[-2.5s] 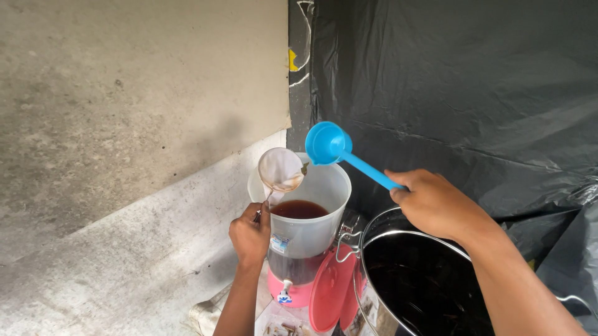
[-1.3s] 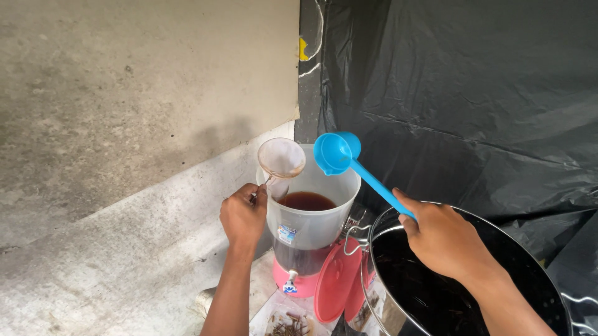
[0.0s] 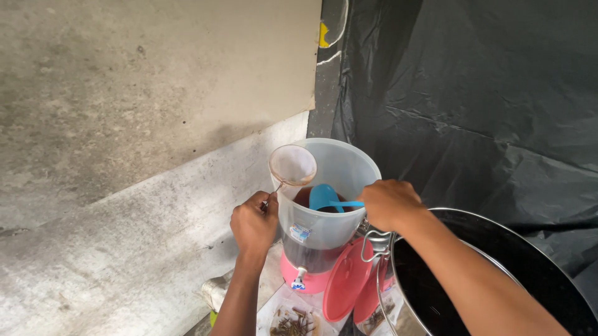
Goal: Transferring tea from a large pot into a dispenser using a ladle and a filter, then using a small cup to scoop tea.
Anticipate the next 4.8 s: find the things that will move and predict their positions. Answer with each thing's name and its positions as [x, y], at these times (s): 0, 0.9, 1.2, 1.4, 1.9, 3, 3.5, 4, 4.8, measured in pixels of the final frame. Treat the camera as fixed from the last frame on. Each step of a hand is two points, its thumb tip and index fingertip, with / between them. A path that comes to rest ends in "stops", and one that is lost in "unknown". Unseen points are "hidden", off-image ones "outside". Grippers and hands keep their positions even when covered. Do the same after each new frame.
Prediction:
blue plastic ladle: [335, 202] [355, 188] [365, 171] [370, 162] [357, 149] [346, 146] [385, 134] [383, 180] [344, 201]
cloth tea filter with wire handle: [292, 169] [287, 163] [292, 165] [295, 166] [317, 178] [313, 173] [307, 157] [304, 140] [298, 155]
left hand: [270, 200]/[274, 207] [267, 190]/[267, 203] [273, 191]/[272, 201] [277, 191]/[275, 199] [296, 192]/[291, 206] [290, 189]/[289, 206] [284, 177]/[283, 195] [279, 159]/[278, 180] [277, 183]/[281, 202]
right hand: [370, 212]/[368, 211] [433, 199]/[412, 192] [451, 192]/[429, 182] [463, 185]/[441, 171] [435, 171]/[415, 159] [428, 203]/[408, 172] [459, 205]/[445, 182] [455, 244]/[433, 246] [358, 278]/[356, 281]

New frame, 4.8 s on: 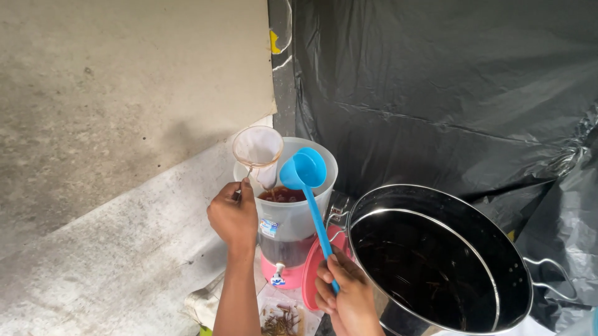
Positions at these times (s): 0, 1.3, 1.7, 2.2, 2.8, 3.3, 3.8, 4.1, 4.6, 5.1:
blue plastic ladle: [307, 189] [275, 188] [272, 189] [271, 188] [270, 187] [269, 189] [269, 188] [275, 187] [299, 180] [303, 178]
cloth tea filter with wire handle: [259, 153] [241, 152] [241, 154] [238, 155] [239, 154] [236, 156] [237, 156] [237, 154] [242, 144] [258, 150]
left hand: [243, 182]/[248, 199] [228, 181]/[235, 195] [228, 183]/[234, 196] [226, 182]/[231, 194] [225, 181]/[231, 193] [222, 183]/[228, 197] [223, 183]/[230, 196] [223, 182]/[229, 196] [225, 172]/[232, 184] [241, 176]/[245, 189]
right hand: [328, 258]/[326, 260] [302, 238]/[286, 238] [301, 235]/[286, 238] [299, 233]/[286, 233] [298, 232]/[285, 230] [297, 233]/[284, 233] [297, 233]/[284, 232] [305, 234]/[287, 228] [314, 229]/[301, 220] [314, 234]/[302, 223]

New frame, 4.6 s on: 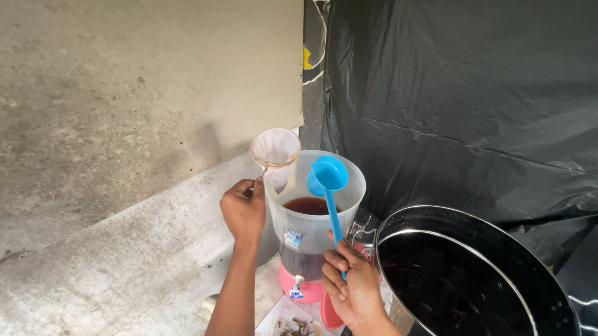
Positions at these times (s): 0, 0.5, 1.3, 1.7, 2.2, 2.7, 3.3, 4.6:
cloth tea filter with wire handle: [276, 154] [290, 161] [285, 162] [282, 166] [281, 165] [283, 165] [287, 168] [282, 161]
left hand: [257, 179]/[262, 191] [271, 184]/[274, 197] [266, 187]/[269, 197] [262, 190]/[266, 199] [262, 193]/[269, 205] [262, 193]/[268, 204] [266, 195]/[271, 208] [263, 194]/[269, 201]
right hand: [340, 243]/[328, 233] [341, 247]/[329, 235] [337, 255]/[327, 244] [334, 254]/[325, 245] [332, 250]/[324, 245] [331, 248]/[326, 248] [330, 248]/[328, 248] [324, 245]/[326, 250]

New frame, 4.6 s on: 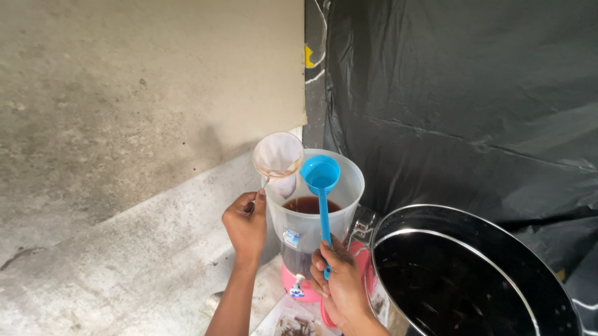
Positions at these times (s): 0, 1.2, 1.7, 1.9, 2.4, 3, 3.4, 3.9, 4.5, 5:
blue plastic ladle: [322, 191] [322, 192] [324, 191] [324, 192] [325, 192] [323, 193] [316, 196] [309, 201] stops
left hand: [260, 193]/[266, 200] [259, 199]/[263, 211] [257, 200]/[262, 209] [257, 200]/[262, 212] [260, 193]/[265, 205] [259, 196]/[265, 207] [258, 197]/[263, 209] [259, 200]/[263, 213] [259, 200]/[264, 215] [253, 200]/[259, 214]
right hand: [321, 243]/[322, 249] [321, 244]/[321, 248] [323, 242]/[324, 246] [323, 240]/[324, 246] [319, 236]/[322, 242] [311, 230]/[316, 236] [304, 219]/[310, 232] [317, 207]/[320, 208] [350, 213]/[337, 225] [325, 238]/[315, 244]

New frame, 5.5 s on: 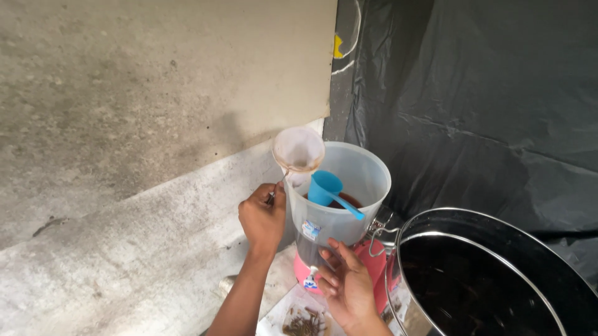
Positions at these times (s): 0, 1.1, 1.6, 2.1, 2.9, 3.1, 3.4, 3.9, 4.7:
cloth tea filter with wire handle: [298, 155] [299, 162] [308, 162] [303, 161] [304, 158] [303, 158] [313, 162] [310, 144] [297, 280]
left hand: [278, 186]/[281, 198] [281, 195]/[283, 209] [287, 190]/[285, 207] [284, 191]/[285, 206] [286, 187]/[287, 203] [286, 188]/[288, 203] [295, 197]/[299, 213] [286, 192]/[292, 215] [275, 321]/[278, 335]
right hand: [338, 243]/[332, 243] [323, 256]/[312, 256] [326, 252]/[317, 251] [322, 261]/[316, 259] [341, 277]/[327, 273] [341, 281]/[325, 275] [351, 296]/[328, 295] [349, 287]/[335, 281] [317, 312]/[307, 316]

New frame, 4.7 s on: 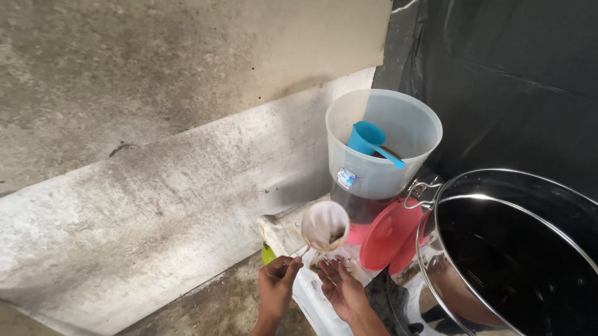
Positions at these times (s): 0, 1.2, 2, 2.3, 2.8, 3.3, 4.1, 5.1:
cloth tea filter with wire handle: [324, 227] [345, 266] [331, 265] [332, 269] [333, 264] [334, 263] stops
left hand: [300, 259]/[301, 270] [329, 292]/[329, 307] [317, 289]/[317, 303] [317, 294]/[316, 308] [315, 288]/[313, 300] [314, 285]/[314, 298] [313, 291]/[315, 297] [315, 292]/[316, 300]
right hand: [341, 260]/[331, 262] [350, 253]/[351, 251] [336, 277]/[340, 264] [336, 278]/[338, 263] [339, 275]/[342, 273] [349, 268]/[346, 285] [349, 273]/[350, 289] [328, 277]/[333, 262]

